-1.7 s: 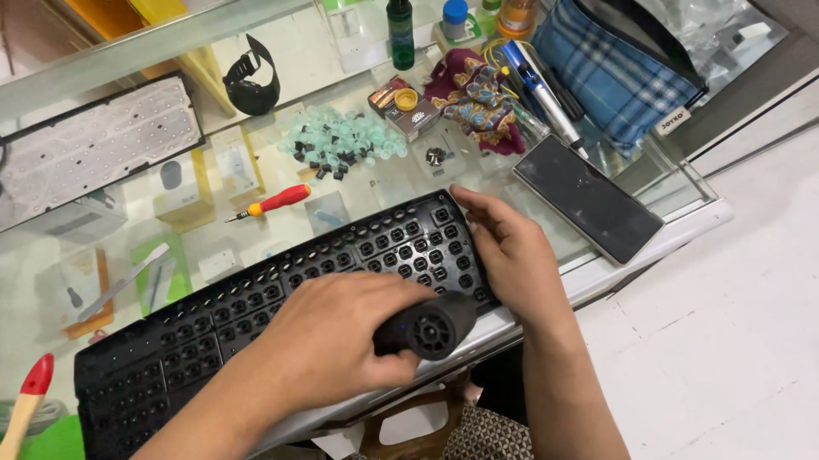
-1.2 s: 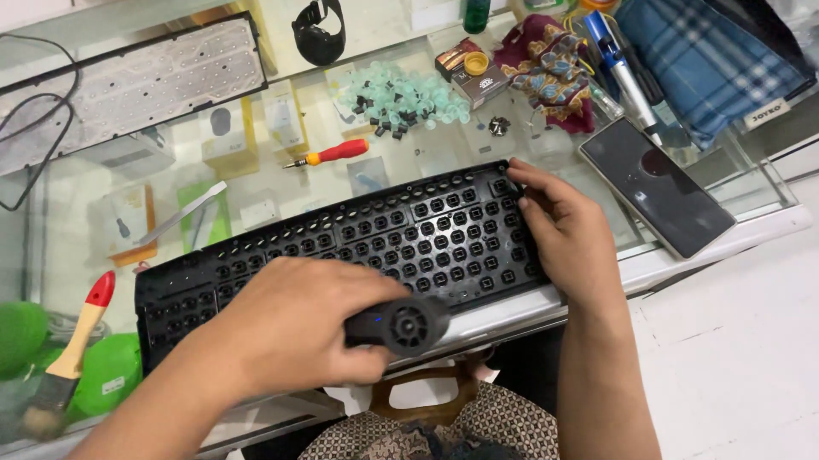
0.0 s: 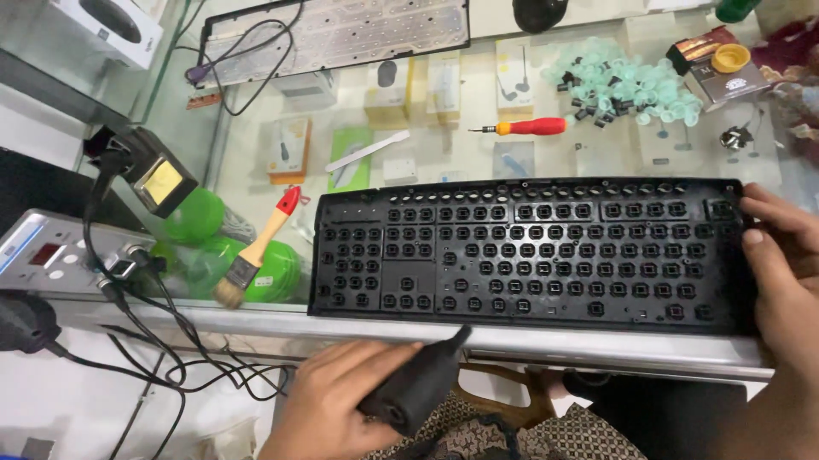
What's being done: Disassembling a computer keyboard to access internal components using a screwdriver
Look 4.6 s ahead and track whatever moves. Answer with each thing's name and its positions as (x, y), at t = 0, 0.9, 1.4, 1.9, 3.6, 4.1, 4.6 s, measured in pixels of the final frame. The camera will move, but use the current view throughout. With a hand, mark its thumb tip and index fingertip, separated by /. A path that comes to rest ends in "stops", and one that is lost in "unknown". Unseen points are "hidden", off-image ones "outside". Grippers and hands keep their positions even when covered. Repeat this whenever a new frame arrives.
black handheld air blower: (416, 383) (455, 369) (502, 341) (655, 385) (358, 343) (404, 356) (369, 340)
left hand: (408, 412)/(408, 345) (452, 397)/(447, 331) (521, 388)/(493, 314) (661, 424)/(626, 326) (333, 371)/(349, 295) (377, 382)/(406, 311) (337, 369)/(366, 295)

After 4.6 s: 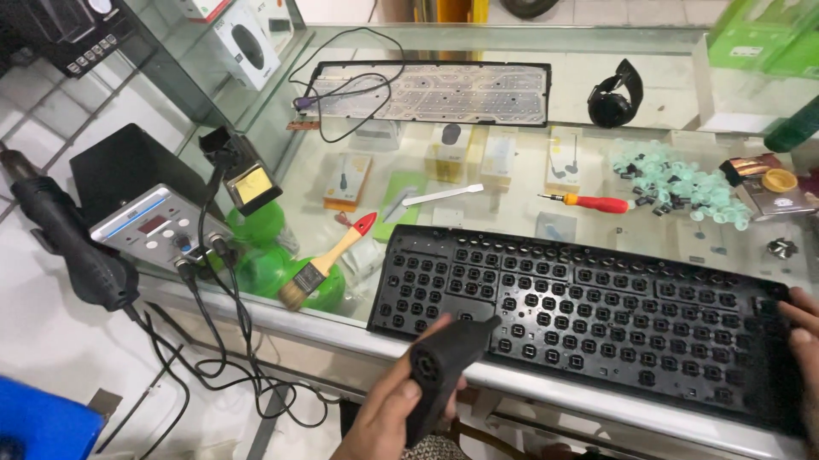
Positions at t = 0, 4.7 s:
right hand: (798, 332)/(782, 306) outside

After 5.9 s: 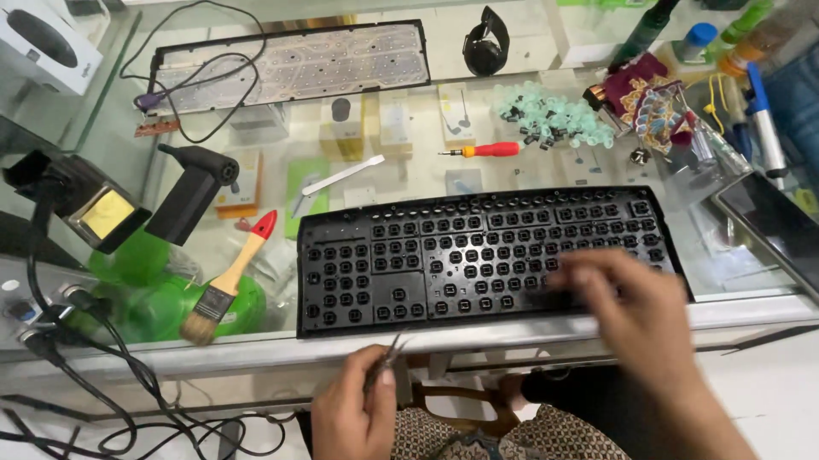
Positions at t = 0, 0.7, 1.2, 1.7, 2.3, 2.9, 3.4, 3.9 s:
black keyboard frame: (489, 259) (488, 256) (507, 225) (459, 228) (411, 201) (367, 198) (407, 177) (462, 106)
metal tweezers: (386, 358) (371, 297) (342, 268) (304, 242) (275, 160) (211, 195) (211, 156) (338, 180)
left hand: (389, 375)/(386, 351) (371, 311)/(370, 296) (340, 289)/(353, 285) (344, 235)/(324, 246) (315, 162)/(296, 161) (254, 198)/(232, 201) (239, 161)/(227, 175) (321, 207)/(332, 178)
right hand: (567, 274)/(554, 258) (520, 195)/(524, 198) (544, 169)/(523, 157) (518, 190)/(496, 181) (488, 211)/(479, 215) (491, 213)/(497, 224) (512, 187)/(509, 208) (557, 129)/(550, 148)

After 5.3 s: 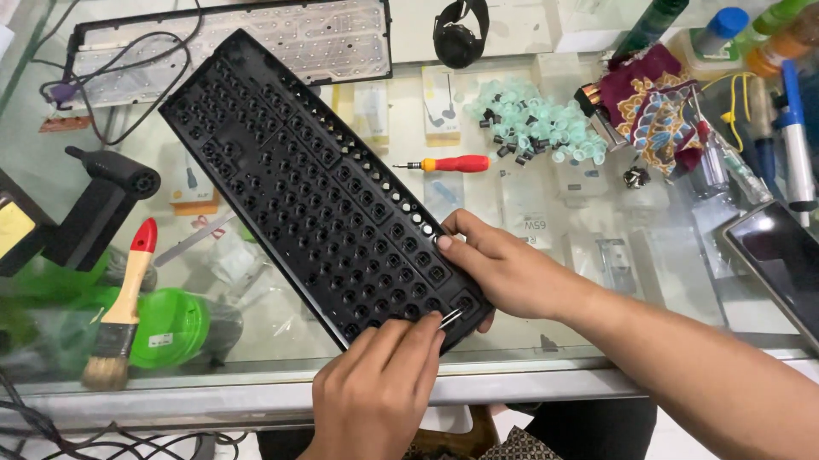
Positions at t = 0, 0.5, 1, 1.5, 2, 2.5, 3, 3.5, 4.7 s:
left hand: (437, 326)/(435, 316) (442, 328)/(440, 312) (439, 335)/(444, 317) (425, 340)/(429, 325) (433, 343)/(434, 328) (426, 343)/(434, 333) (427, 347)/(432, 331) (427, 345)/(431, 331) (428, 351)/(438, 323)
right hand: (438, 240)/(445, 257) (440, 241)/(450, 256) (441, 245)/(447, 262) (453, 232)/(461, 244) (455, 227)/(462, 245) (454, 232)/(460, 250) (454, 233)/(459, 251) stops

